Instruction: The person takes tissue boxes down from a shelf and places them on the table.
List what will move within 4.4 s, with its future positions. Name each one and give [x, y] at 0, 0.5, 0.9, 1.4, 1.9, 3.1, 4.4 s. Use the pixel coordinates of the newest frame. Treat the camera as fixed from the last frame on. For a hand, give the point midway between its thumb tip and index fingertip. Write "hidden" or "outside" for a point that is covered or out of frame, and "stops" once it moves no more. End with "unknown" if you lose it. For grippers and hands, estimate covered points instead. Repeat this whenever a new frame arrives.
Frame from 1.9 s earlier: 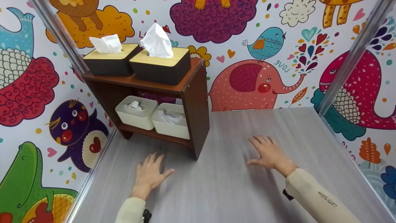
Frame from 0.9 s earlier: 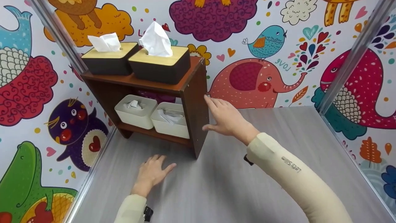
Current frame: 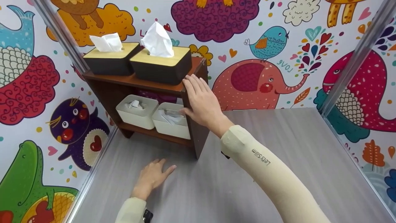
brown wooden shelf: [152, 101] [153, 101] [154, 101] [156, 100] [160, 99] [180, 100] [214, 99]
left hand: [170, 165] [170, 166] [166, 166] [159, 156] [125, 129] [129, 121] [160, 116]
right hand: [182, 98] [182, 98] [188, 96] [197, 94] [207, 93] [235, 87] [271, 80]

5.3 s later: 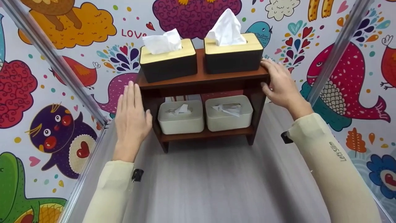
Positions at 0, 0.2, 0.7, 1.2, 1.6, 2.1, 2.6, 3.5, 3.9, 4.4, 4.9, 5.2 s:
black tissue box with wooden lid: [233, 53] [233, 53] [233, 53] [233, 53] [233, 53] [231, 53] [228, 56] [227, 58] [232, 58] [240, 64] [245, 83] [244, 98]
left hand: [144, 101] [147, 96] [151, 97] [152, 98] unknown
right hand: [259, 75] [259, 75] [261, 74] [262, 65] [251, 46] [235, 41] [231, 49] [229, 59] [234, 60] [242, 64] [248, 84] [249, 101]

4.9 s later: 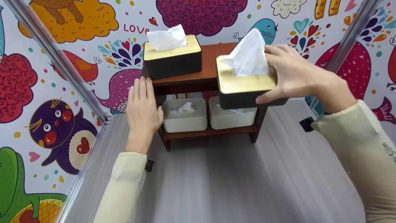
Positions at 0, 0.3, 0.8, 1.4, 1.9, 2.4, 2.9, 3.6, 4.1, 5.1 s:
black tissue box with wooden lid: [251, 81] [251, 97] [255, 119] [261, 142] [272, 153] [290, 152] [295, 152] [299, 153] stops
right hand: [254, 82] [255, 99] [254, 118] [259, 138] [269, 151] [287, 151] [294, 152] [302, 154] [303, 158] [305, 150]

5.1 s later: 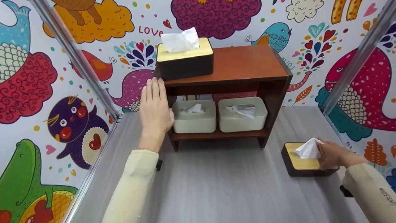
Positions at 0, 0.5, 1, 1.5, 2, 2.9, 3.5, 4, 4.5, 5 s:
black tissue box with wooden lid: [185, 58] [185, 58] [185, 58] [185, 58] [185, 58] [185, 58] [185, 58] [186, 58] [187, 60] [190, 65]
right hand: [316, 158] [308, 140] [286, 144] [261, 145] [236, 136] [219, 91] [211, 64] [201, 64] [201, 67] [198, 64]

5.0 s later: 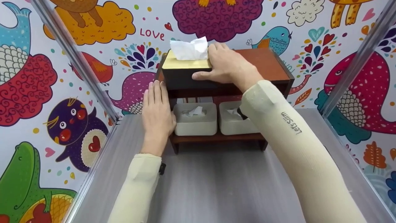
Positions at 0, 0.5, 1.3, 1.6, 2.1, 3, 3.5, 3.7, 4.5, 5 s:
black tissue box with wooden lid: [192, 68] [192, 69] [193, 71] [196, 71] [204, 77] [215, 118] [229, 130] [232, 136] [245, 155] [249, 161]
right hand: [201, 67] [200, 67] [199, 72] [202, 71] [211, 79] [224, 116] [234, 130] [236, 135] [248, 153] [251, 158]

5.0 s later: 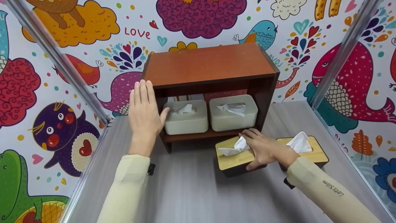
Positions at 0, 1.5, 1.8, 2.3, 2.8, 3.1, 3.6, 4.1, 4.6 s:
black tissue box with wooden lid: [241, 155] [253, 159] stops
right hand: [242, 153] [257, 158] [259, 159] [260, 160] [262, 161] [262, 161] [260, 156] [251, 152] [225, 147]

